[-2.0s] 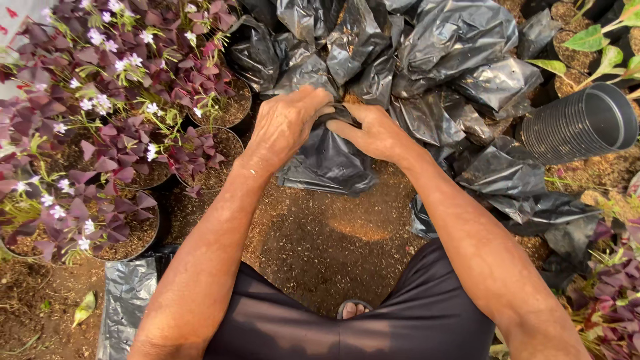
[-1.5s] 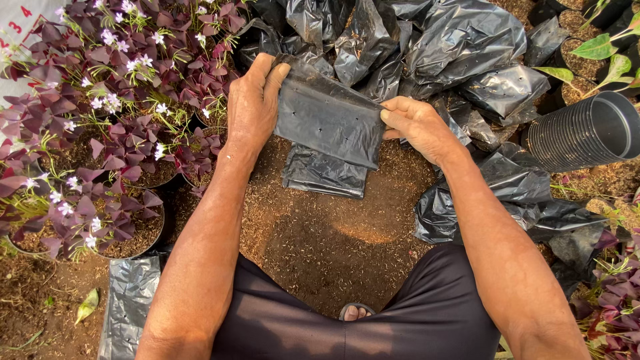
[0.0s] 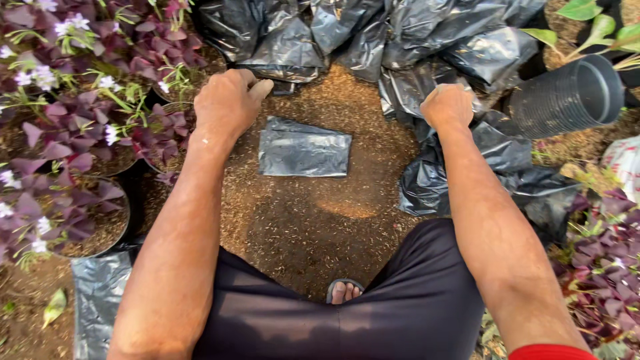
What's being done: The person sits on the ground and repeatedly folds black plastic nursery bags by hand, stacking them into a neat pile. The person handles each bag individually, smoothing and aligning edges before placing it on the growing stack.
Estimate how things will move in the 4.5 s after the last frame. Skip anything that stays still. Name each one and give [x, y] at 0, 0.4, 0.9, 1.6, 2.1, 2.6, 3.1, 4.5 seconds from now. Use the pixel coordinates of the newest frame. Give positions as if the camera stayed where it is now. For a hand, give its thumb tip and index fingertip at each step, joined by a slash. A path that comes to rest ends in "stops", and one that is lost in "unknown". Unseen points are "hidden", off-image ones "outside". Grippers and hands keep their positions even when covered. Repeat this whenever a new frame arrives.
black plastic nursery bag: hidden [452, 93] [503, 58] [416, 118] [403, 85] [387, 98] [352, 113] [297, 75]
left hand: [272, 84]/[255, 87] [294, 95]/[272, 96] [329, 100]/[307, 101] [372, 98]/[373, 83] [344, 71]/[344, 41] [337, 104]/[314, 90] [286, 105]/[297, 90] [234, 28]/[225, 45]
right hand: [433, 93]/[440, 96] [427, 109]/[430, 109] [565, 34]/[562, 50] [498, 39]/[463, 48] [485, 88]/[465, 71] [430, 94]/[434, 49] [405, 87]/[395, 83] [384, 108]/[390, 104]

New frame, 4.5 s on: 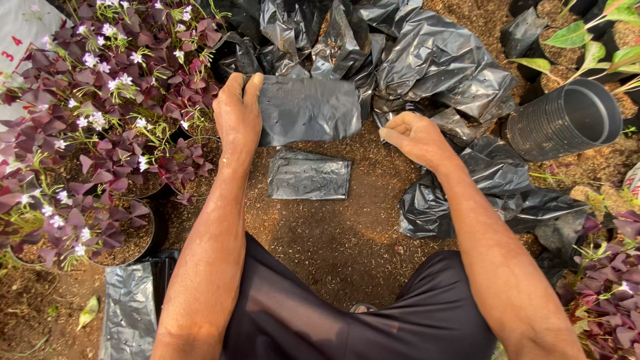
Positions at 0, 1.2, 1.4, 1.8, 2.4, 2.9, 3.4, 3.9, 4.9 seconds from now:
black plastic nursery bag: [308, 110] [356, 143] [347, 143] [360, 142] [340, 152] [318, 130] [304, 170] [314, 192] [314, 192]
black plastic nursery bag: [495, 168] [495, 168] [495, 168] [495, 168] [495, 168] [495, 168] [495, 168] [495, 168] [455, 163]
left hand: [259, 78]/[252, 90] [320, 144]/[316, 135] [309, 140]/[315, 134] [318, 128]/[316, 122] [336, 124]/[328, 115] [273, 82]/[264, 88] [272, 140]/[246, 132] [296, 126]/[280, 123] [408, 141]/[379, 133]
right hand: [381, 134]/[387, 130] [376, 107]/[372, 103] [370, 135]/[369, 118] [390, 132]/[399, 131] [357, 141]/[369, 95] [370, 124]/[368, 134] [354, 154]/[360, 148] [324, 220]/[315, 206] [449, 133]/[457, 128]

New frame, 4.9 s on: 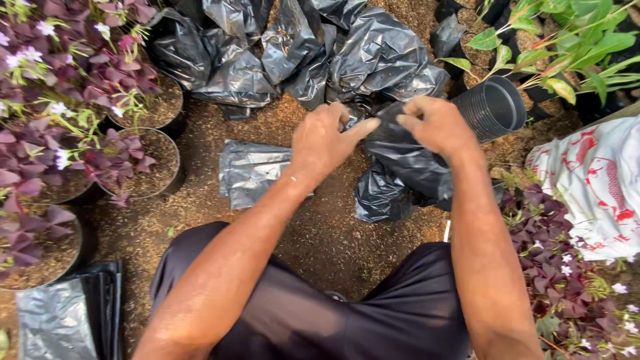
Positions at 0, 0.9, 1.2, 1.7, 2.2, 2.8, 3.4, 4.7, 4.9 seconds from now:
black plastic nursery bag: [408, 152] [336, 93] [324, 112] [327, 117] [335, 100] [293, 113] [285, 94] [331, 137] [322, 134]
left hand: [371, 129]/[342, 123] [290, 93]/[279, 80] [269, 108]/[262, 94] [265, 107]/[277, 98] [284, 97]/[283, 89] [263, 76]/[253, 67] [227, 87]/[231, 101] [278, 130]/[278, 128] [267, 114]/[271, 103]
right hand: [404, 123]/[410, 119] [376, 109]/[353, 120] [357, 108]/[343, 101] [361, 99]/[367, 99] [370, 107]/[371, 99] [336, 124]/[337, 118] [328, 122]/[334, 100] [352, 102]/[342, 109] [348, 114]/[347, 118]

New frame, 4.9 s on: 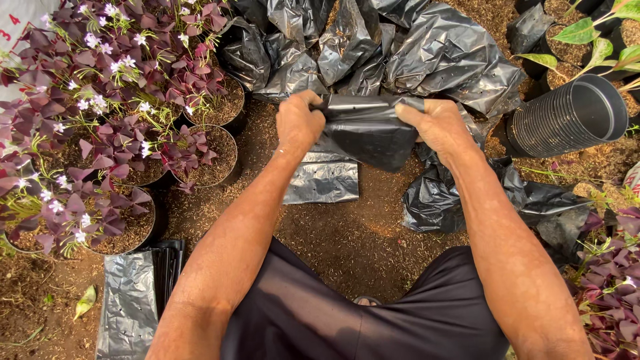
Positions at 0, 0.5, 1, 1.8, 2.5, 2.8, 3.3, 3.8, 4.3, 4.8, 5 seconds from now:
black plastic nursery bag: [368, 130] [366, 120] [360, 144] [340, 108] [311, 179] stops
black plastic nursery bag: [433, 203] [433, 203] [433, 203] [433, 203] [433, 203] [433, 203] [428, 199] [380, 186] [395, 187] [401, 147] [395, 123]
left hand: [315, 109]/[320, 98] [315, 93]/[314, 93] [358, 115]/[356, 106] [297, 58]/[289, 60] [277, 105]/[256, 104] [295, 101]/[269, 100] [381, 128]/[357, 120] [379, 153]/[388, 120] [361, 129]/[361, 121] [351, 110]/[343, 111] [328, 107]/[325, 96]
right hand: [397, 110]/[396, 115] [405, 117]/[411, 118] [368, 127]/[375, 83] [394, 98]/[403, 81] [372, 153]/[381, 154] [398, 157]/[406, 155] [447, 192]/[447, 187] [413, 154]/[403, 149] [445, 135]/[458, 116] [412, 115]/[407, 120] [424, 108]/[439, 123]

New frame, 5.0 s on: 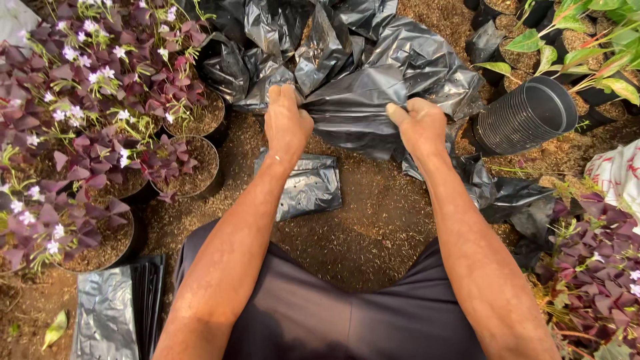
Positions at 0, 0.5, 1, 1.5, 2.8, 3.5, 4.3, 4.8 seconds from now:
black plastic nursery bag: [355, 113] [341, 108] [351, 108] [332, 125] [354, 107] [355, 114] [361, 139] [316, 93]
left hand: [298, 109]/[294, 99] [282, 103]/[293, 97] [296, 99]/[294, 92] [289, 84]/[282, 89] [293, 118]/[284, 110] [285, 118]/[298, 111] [322, 109]/[320, 101] [245, 62]/[246, 76]
right hand: [386, 106]/[401, 120] [375, 103]/[377, 93] [403, 83]/[415, 73] [340, 122]/[341, 118] [368, 99]/[366, 92] [378, 114]/[382, 103] [333, 135]/[334, 127] [389, 101]/[386, 104]

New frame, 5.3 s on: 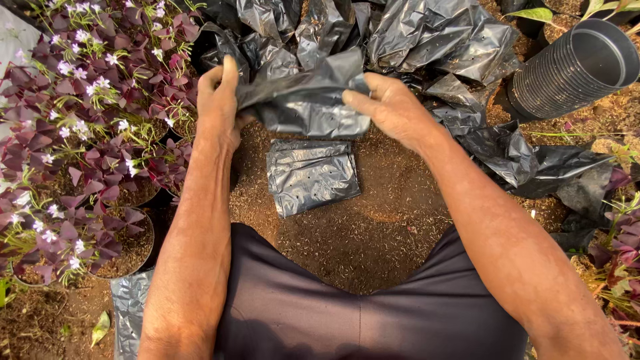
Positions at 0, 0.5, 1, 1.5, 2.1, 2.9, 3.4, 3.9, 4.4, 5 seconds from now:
black plastic nursery bag: [308, 100] [330, 99] [336, 107] [352, 94] [322, 138] [312, 97] [299, 90] [302, 90] [304, 89] [293, 127]
left hand: [229, 61]/[232, 76] [285, 97]/[287, 92] [271, 97]/[279, 87] [292, 100]/[291, 87] [311, 82]/[299, 78] [239, 53]/[240, 76] [225, 46]/[223, 70] [225, 46]/[228, 58] [226, 45]/[231, 54] [245, 96]/[236, 106]
right hand: [347, 102]/[345, 98] [365, 92]/[364, 89] [392, 57]/[377, 69] [392, 97]/[408, 49] [328, 122]/[328, 105] [359, 73]/[350, 74] [397, 40]/[368, 60] [381, 55]/[363, 73] [405, 32]/[408, 31] [346, 110]/[343, 111]

